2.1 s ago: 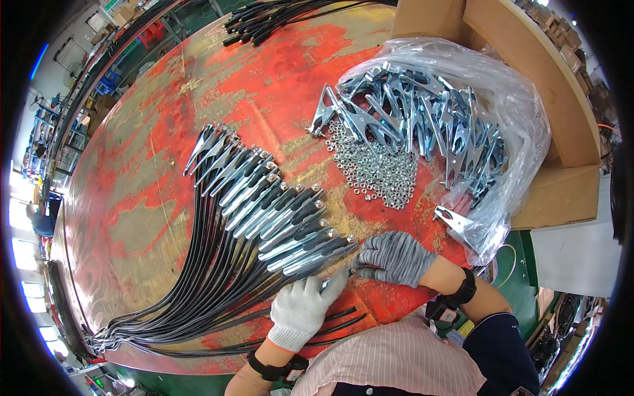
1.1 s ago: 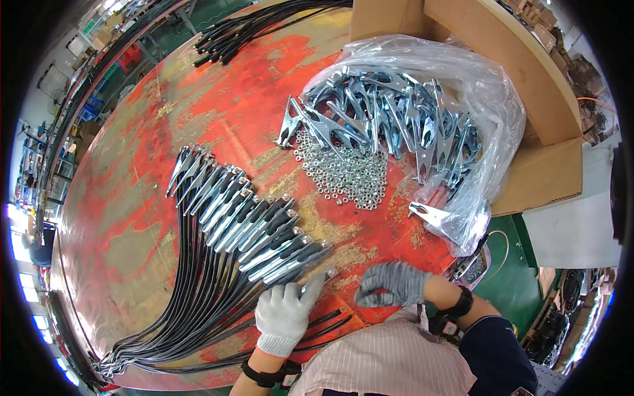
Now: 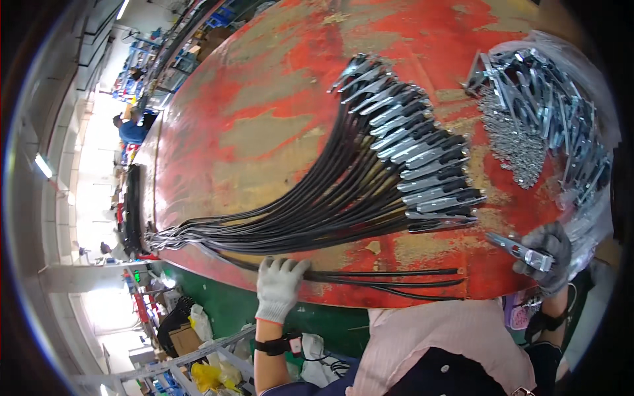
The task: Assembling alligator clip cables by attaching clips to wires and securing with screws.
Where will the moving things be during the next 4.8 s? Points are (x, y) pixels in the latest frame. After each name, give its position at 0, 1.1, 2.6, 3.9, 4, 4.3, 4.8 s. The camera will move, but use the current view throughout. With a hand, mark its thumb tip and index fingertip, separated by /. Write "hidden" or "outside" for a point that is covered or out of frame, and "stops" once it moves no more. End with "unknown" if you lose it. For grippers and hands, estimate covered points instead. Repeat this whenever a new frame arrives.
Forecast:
silver alligator clip: (522, 253) (478, 271) (438, 272) (448, 243) stops
black cable with ring terminal: (297, 272) (342, 268) (338, 268) (349, 253) stops
left hand: (298, 274)/(303, 266) (413, 270)/(422, 256) (405, 284)/(416, 269) (435, 251)/(454, 241) (436, 251)/(454, 241) stops
right hand: (511, 271)/(529, 245) (493, 282)/(494, 269) (459, 274)/(445, 252) (517, 199)/(521, 192) (517, 199)/(521, 193) (505, 219)/(509, 211) (473, 248)/(480, 241)

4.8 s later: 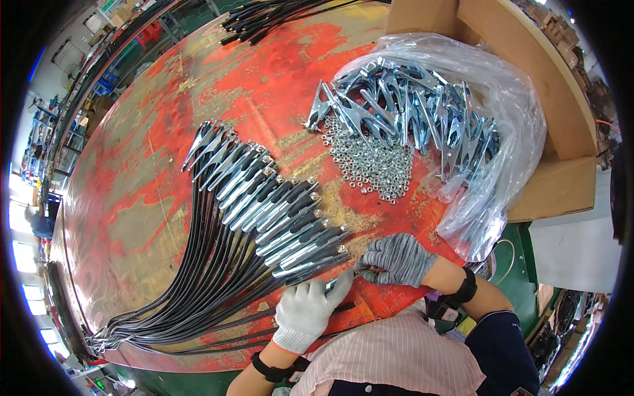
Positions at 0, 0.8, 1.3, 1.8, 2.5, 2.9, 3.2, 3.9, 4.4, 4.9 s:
silver alligator clip: (330, 284) (332, 283) (318, 270) (320, 275) stops
silver alligator clip: hidden hidden (465, 155) (480, 174) (433, 203) (432, 213) (443, 213) (367, 304) (341, 320) (328, 312)
black cable with ring terminal: hidden hidden hidden (223, 341) (213, 348) (228, 336) (238, 337) (238, 341) (236, 340) (228, 339)
left hand: (327, 292)/(344, 274) (328, 291)/(345, 274) (324, 279)/(327, 260) (312, 323)/(317, 308) (290, 343)/(290, 333) (292, 316)/(292, 306) (319, 318)/(317, 305) (315, 318)/(318, 306) (322, 325)/(325, 314) (301, 328)/(304, 311)
right hand: (362, 276)/(368, 266) (376, 286)/(368, 265) (450, 191)/(450, 177) (483, 210)/(483, 198) (459, 207)/(461, 191) (454, 224)/(463, 195) (470, 227)/(467, 205) (390, 302)/(379, 289) (361, 317)/(348, 306) (355, 309)/(337, 294)

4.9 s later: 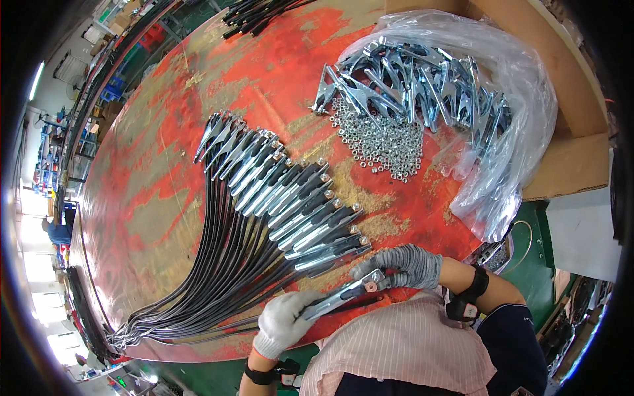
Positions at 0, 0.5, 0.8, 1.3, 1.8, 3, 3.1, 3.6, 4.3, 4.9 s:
silver alligator clip: (343, 295) (338, 297) (338, 294) (344, 275) (348, 272) (347, 272) (347, 272) (348, 270) (330, 260) (338, 267)
silver alligator clip: hidden hidden hidden hidden hidden hidden hidden hidden (468, 116) (475, 182)
black cable with ring terminal: (243, 325) (247, 326) (248, 324) (258, 310) (260, 310) (258, 311) (258, 310) (262, 309) hidden hidden
left hand: (316, 312)/(320, 295) (325, 313)/(323, 297) (325, 311)/(325, 294) (340, 284)/(359, 266) (341, 280)/(363, 263) (344, 280)/(365, 262) (344, 280)/(365, 262) (340, 279)/(364, 261) (341, 269)/(346, 252) (347, 306)/(343, 297)
right hand: (370, 291)/(352, 276) (363, 292)/(346, 278) (368, 270)/(350, 270) (370, 260)/(361, 262) (404, 192)/(411, 183) (376, 275)/(376, 258) (376, 273)/(373, 253) (391, 282)/(376, 262) (475, 147)/(477, 136) (488, 189)/(501, 171)

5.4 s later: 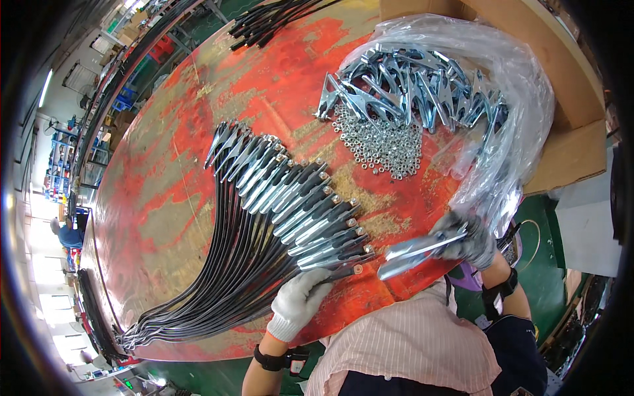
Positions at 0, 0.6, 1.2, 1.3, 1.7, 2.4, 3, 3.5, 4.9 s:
silver alligator clip: (421, 250) (365, 288) (373, 288) (369, 292) (356, 312) (350, 301) (348, 302) (355, 284) (352, 276)
left hand: (330, 287)/(326, 275) (331, 306)/(331, 294) (332, 304)/(333, 292) (332, 306)/(334, 294) (347, 318)/(350, 305) (331, 317)/(337, 298) (337, 313)/(337, 304) (340, 314)/(352, 282) (347, 286)/(368, 268)
right hand: (443, 255)/(435, 225) (377, 294)/(366, 270) (406, 282)/(397, 271) (400, 286)/(389, 276) (372, 305)/(364, 296) (375, 293)/(357, 278) (373, 274)/(356, 280) (374, 267)/(363, 270) (394, 253)/(394, 242)

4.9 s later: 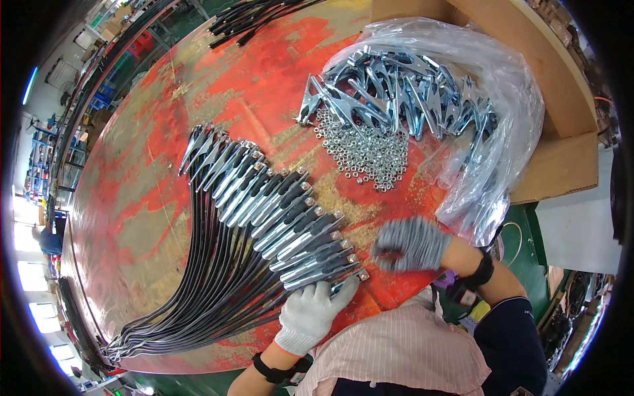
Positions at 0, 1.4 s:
right hand: (380, 263)/(379, 252) (365, 289)/(359, 275)

